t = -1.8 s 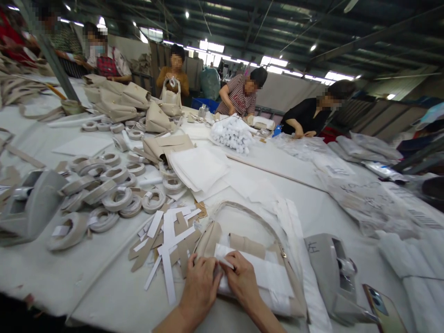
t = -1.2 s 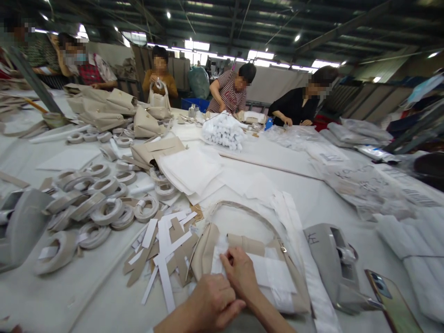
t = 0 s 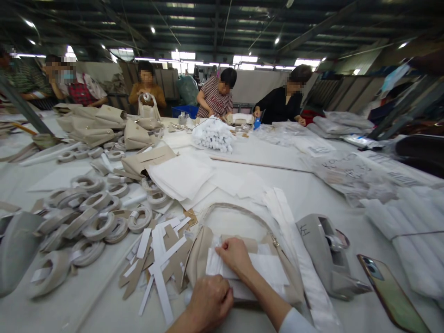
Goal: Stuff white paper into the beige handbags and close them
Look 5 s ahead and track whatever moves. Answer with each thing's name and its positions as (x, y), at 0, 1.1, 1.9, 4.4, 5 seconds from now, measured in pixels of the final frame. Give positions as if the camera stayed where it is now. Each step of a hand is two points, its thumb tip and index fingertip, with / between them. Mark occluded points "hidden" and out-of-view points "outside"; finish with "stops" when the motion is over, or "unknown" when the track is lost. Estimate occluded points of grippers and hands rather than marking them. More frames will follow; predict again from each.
left hand: (225, 289)/(225, 296) (235, 302)/(225, 255) (230, 297)/(223, 261) (232, 302)/(222, 257) (236, 304)/(222, 255)
right hand: (220, 247)/(221, 254) (219, 259)/(211, 251) (233, 279)/(231, 264) unknown

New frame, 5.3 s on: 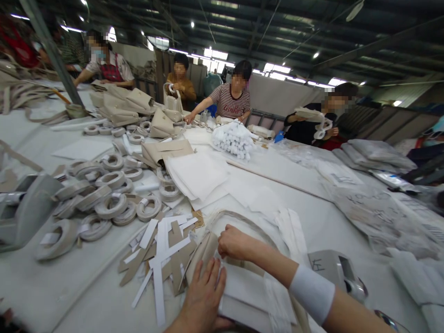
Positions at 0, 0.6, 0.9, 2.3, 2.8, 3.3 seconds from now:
beige handbag: (239, 282) (240, 277) (240, 274) (207, 274) stops
left hand: (234, 327)/(226, 269) (235, 330)/(235, 272) (233, 331)/(235, 274) unknown
right hand: (224, 254)/(225, 256) (223, 252)/(224, 253) (223, 254)/(215, 239) (223, 251)/(225, 243) unknown

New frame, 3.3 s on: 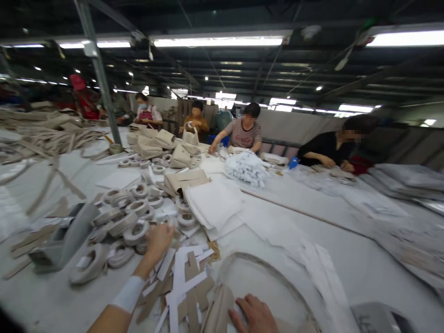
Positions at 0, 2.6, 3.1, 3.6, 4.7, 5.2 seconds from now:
coiled beige strap: hidden hidden hidden (259, 263) (256, 274) (263, 276)
brown and white cardboard strip: hidden hidden (188, 206) (188, 246) (277, 292) (271, 289)
left hand: (175, 228)/(170, 234) (182, 231)/(180, 227) (181, 212)/(181, 215) (190, 218)/(188, 224) (252, 262)/(253, 260) (256, 263)/(258, 262)

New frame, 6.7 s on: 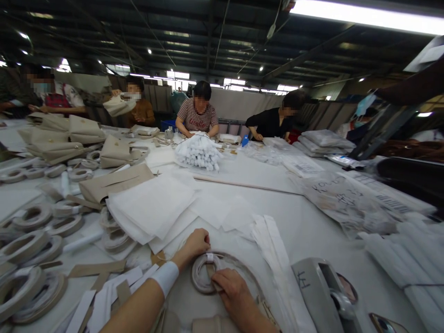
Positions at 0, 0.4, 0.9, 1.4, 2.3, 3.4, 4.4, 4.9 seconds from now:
brown and white cardboard strip: (212, 273) (216, 261) (212, 247) (210, 242) (210, 246) (211, 240) (211, 240) (211, 246)
left hand: (212, 244)/(208, 245) (221, 240)/(218, 241) (215, 233)/(212, 233) (209, 240)/(209, 232) (209, 248)/(209, 250) (214, 231)/(208, 238) (210, 232)/(209, 242) (211, 245)/(211, 245)
right hand: (223, 285)/(211, 283) (224, 273)/(218, 276) (215, 251)/(214, 253) (213, 248)/(214, 253) (215, 242)/(215, 244) (215, 253)/(208, 249) stops

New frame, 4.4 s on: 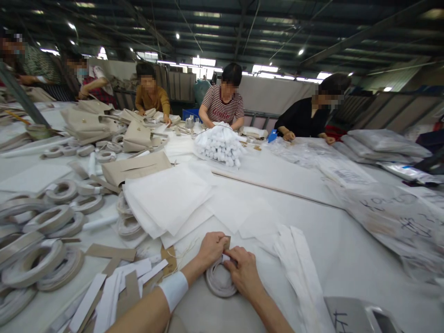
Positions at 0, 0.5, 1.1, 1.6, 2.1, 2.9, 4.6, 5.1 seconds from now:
coiled beige strap: (222, 277) (221, 277) (221, 278) (222, 279) (225, 280) outside (224, 302) (213, 303)
brown and white cardboard strip: (226, 247) (225, 255) (224, 264) (224, 261) (229, 262) outside (221, 282) (222, 286)
left hand: (225, 238)/(223, 248) (226, 254)/(226, 254) (217, 262)/(223, 264) (219, 262)/(224, 256) (220, 264)/(224, 261) outside (226, 296)/(224, 281) (225, 318)/(221, 309)
right hand: (228, 261)/(222, 255) (229, 260)/(224, 256) (231, 258)/(225, 256) (229, 261)/(224, 255) (243, 258)/(240, 261) outside unknown

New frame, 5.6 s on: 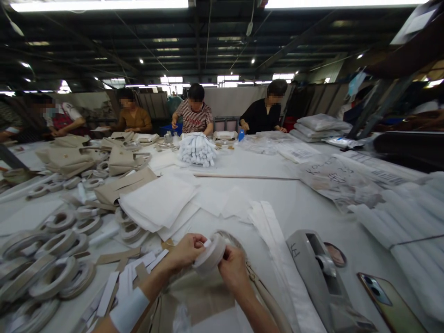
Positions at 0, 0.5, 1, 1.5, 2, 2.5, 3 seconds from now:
coiled beige strap: (210, 253) (218, 256) (214, 251) (204, 241) (207, 240) (203, 245) (202, 241)
left hand: (213, 251)/(211, 249) (215, 248)/(214, 247) (217, 242)/(212, 245) (208, 238)/(214, 244) (210, 236)/(214, 237) (202, 236)/(204, 221) (203, 233)/(199, 233)

